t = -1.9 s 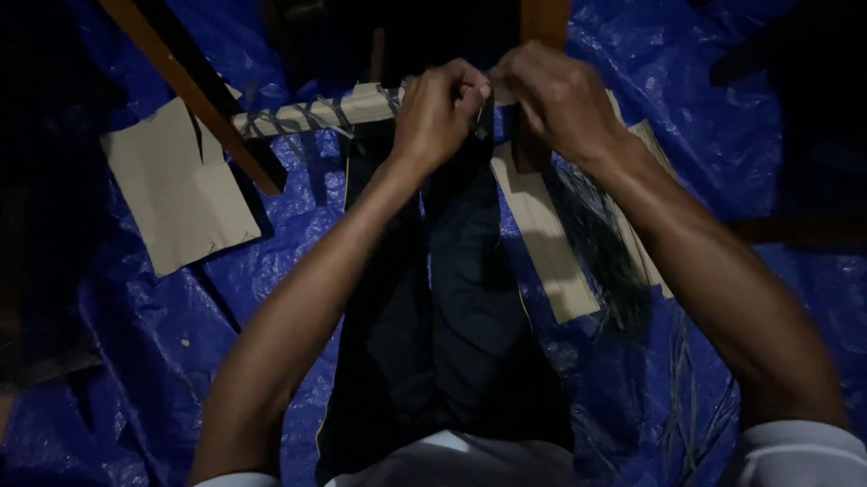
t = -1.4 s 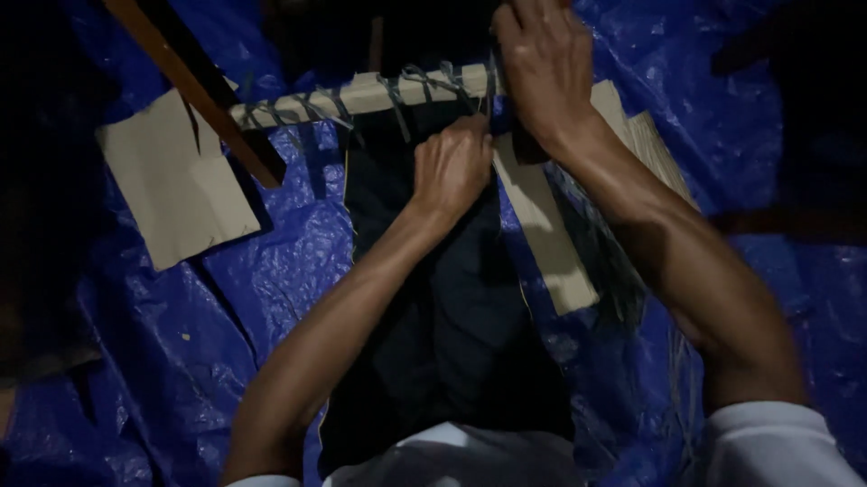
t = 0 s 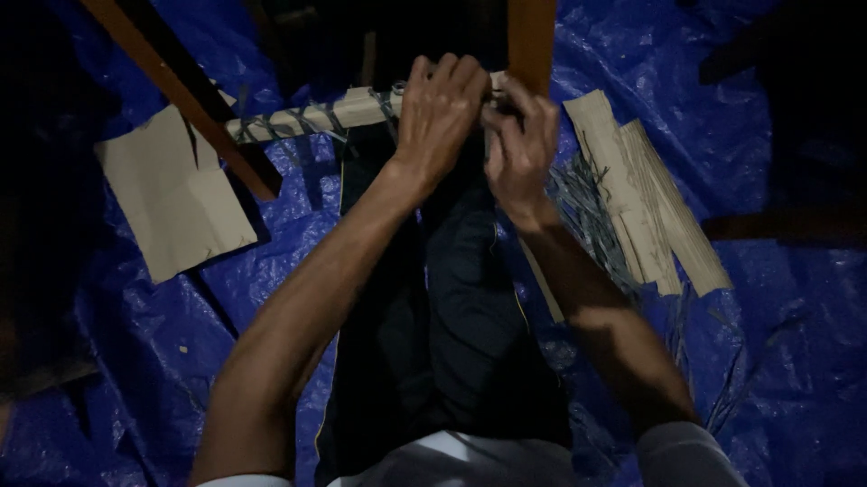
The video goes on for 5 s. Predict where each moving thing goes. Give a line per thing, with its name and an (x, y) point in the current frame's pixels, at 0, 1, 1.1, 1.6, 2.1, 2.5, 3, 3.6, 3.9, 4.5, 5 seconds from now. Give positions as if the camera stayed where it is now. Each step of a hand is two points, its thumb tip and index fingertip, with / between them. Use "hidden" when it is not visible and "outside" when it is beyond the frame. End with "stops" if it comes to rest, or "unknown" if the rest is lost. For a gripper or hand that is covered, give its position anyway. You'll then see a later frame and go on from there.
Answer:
long cardboard strip: (536, 268) (536, 268) (536, 268) (536, 268) (536, 268) (536, 268) (536, 268) (536, 268) (536, 268) (551, 239) (710, 176)
gray raffia string: (489, 99) (486, 101) (485, 101) (481, 104) (480, 107) (479, 100) (468, 112) stops
left hand: (471, 97)/(473, 84) (481, 91)/(476, 84) (483, 91)/(477, 84) (473, 85)/(474, 79) (471, 99)/(478, 86) (466, 86)/(467, 80) (460, 85)/(457, 83) (398, 265)/(403, 253) (373, 267)/(372, 255) (376, 267)/(376, 255) (400, 263)/(398, 249)
right hand: (493, 121)/(490, 112) (490, 102)/(492, 97) (489, 104)/(491, 96) (493, 107)/(483, 99) (493, 107)/(483, 96) (483, 114)/(478, 118) (485, 143)/(480, 144) (419, 303)/(420, 297) (516, 246)/(511, 235) (571, 282)/(575, 280) (634, 289)/(635, 287)

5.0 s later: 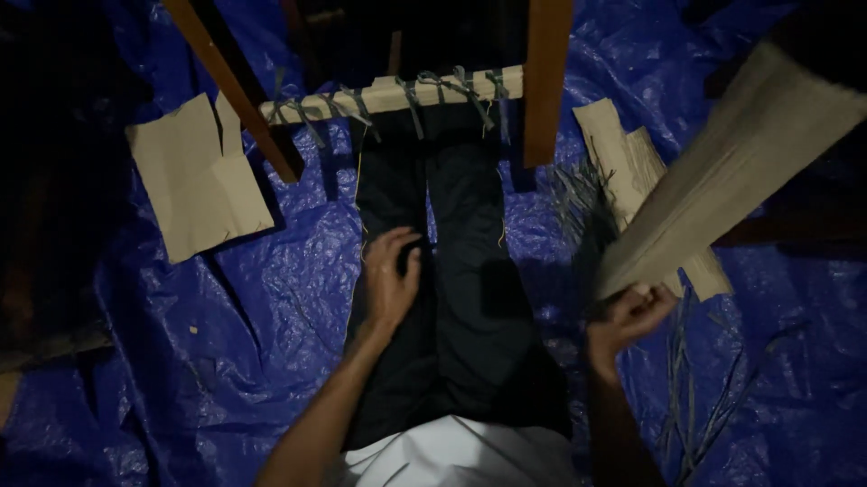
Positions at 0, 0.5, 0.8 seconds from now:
long cardboard strip: (725, 169) (565, 85) (553, 49)
left hand: (416, 249)/(415, 236) (531, 142)/(524, 109) (525, 96)/(518, 83)
right hand: (644, 286)/(644, 285) (580, 167)/(578, 156) (579, 120)/(578, 103)

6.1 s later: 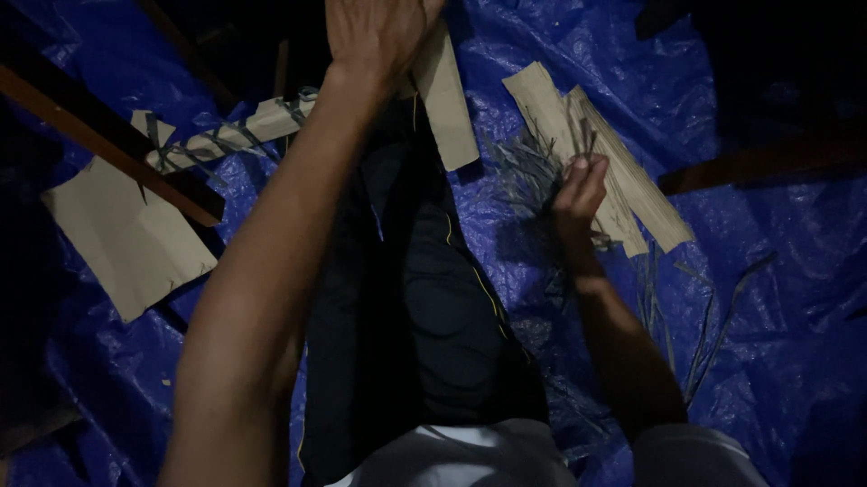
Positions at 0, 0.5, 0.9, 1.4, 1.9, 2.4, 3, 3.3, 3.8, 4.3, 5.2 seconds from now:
long cardboard strip: hidden hidden hidden (422, 62) (422, 56) (414, 44) (414, 45) (415, 49) (417, 44) (399, 45) (399, 34)
gray raffia string: (587, 142) (522, 152) (528, 96) outside (461, 23) (434, 39) (406, 56) (396, 58) (408, 76) (442, 84) (415, 71)
right hand: (583, 157)/(574, 163) (527, 155)/(521, 148) (535, 95)/(523, 100) outside/(479, 3) (456, 12)/(452, 16) (417, 79)/(421, 45) (410, 79)/(419, 32) (410, 78)/(424, 44) (416, 67)/(461, 34) (451, 78)/(432, 59) (426, 86)/(414, 77)

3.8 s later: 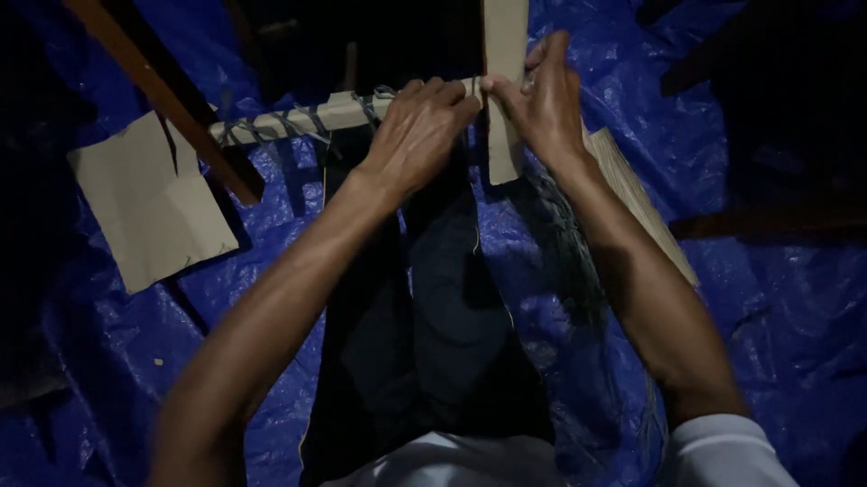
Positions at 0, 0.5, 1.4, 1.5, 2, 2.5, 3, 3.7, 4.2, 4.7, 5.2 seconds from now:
gray raffia string: (480, 89) (512, 101) (490, 86) (480, 96) (485, 100) (486, 89) (480, 85) (480, 78) (491, 69) (491, 73) (495, 66)
left hand: (460, 119)/(468, 108) (468, 132)/(474, 124) (482, 86)/(484, 81) (474, 92)/(480, 82) (480, 76)/(468, 103) (462, 75)/(453, 90) (442, 60)/(432, 67) (482, 71)/(475, 74) (482, 74)/(476, 68) (484, 80)/(478, 71) (482, 82)/(475, 72)
right hand: (486, 82)/(534, 58) (519, 96)/(504, 77) (495, 101)/(486, 91) (493, 101)/(480, 94) (491, 104)/(489, 95) (509, 101)/(514, 101) (520, 101)/(523, 104) (486, 76)/(487, 74) (493, 72)/(493, 80) (496, 63)/(508, 63) (492, 91)/(491, 75)

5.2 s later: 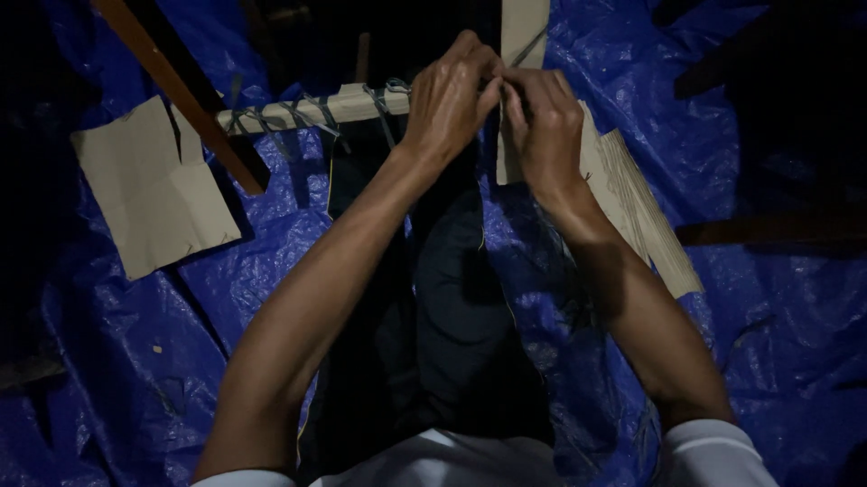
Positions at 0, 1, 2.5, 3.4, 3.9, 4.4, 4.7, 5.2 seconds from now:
gray raffia string: (512, 62) (497, 76) (546, 82) stops
left hand: (497, 77)/(490, 67) (495, 95)/(485, 81) (478, 103)/(474, 83) (383, 296)/(351, 263) (387, 284)/(356, 251) (380, 271)/(356, 235) (371, 275)/(327, 236) (405, 174)/(390, 117)
right hand: (508, 87)/(507, 71) (510, 84)/(508, 85) (571, 104)/(571, 106) (539, 322)/(535, 320) (566, 282)/(560, 277) (555, 229)/(551, 226) (554, 239)/(551, 237) (637, 196)/(631, 198)

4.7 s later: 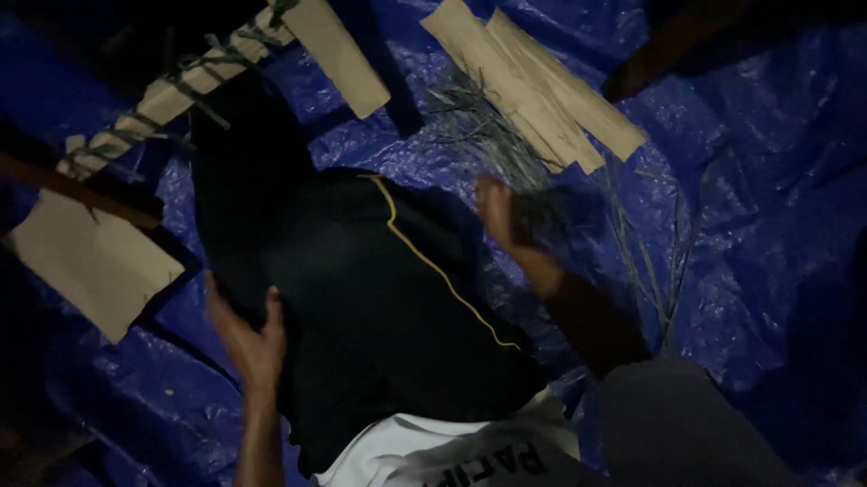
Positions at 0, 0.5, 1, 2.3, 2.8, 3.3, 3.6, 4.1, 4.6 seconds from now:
gray raffia string: hidden (518, 113) outside outside outside outside outside outside (324, 3)
left hand: (273, 293)/(209, 272) (172, 193)/(111, 139) (283, 121)/(279, 99) outside outside outside outside outside (287, 39)/(295, 31)
right hand: (481, 186)/(480, 185) (530, 114)/(525, 117) outside outside (373, 61)/(405, 39) (398, 160)/(392, 156) outside outside outside

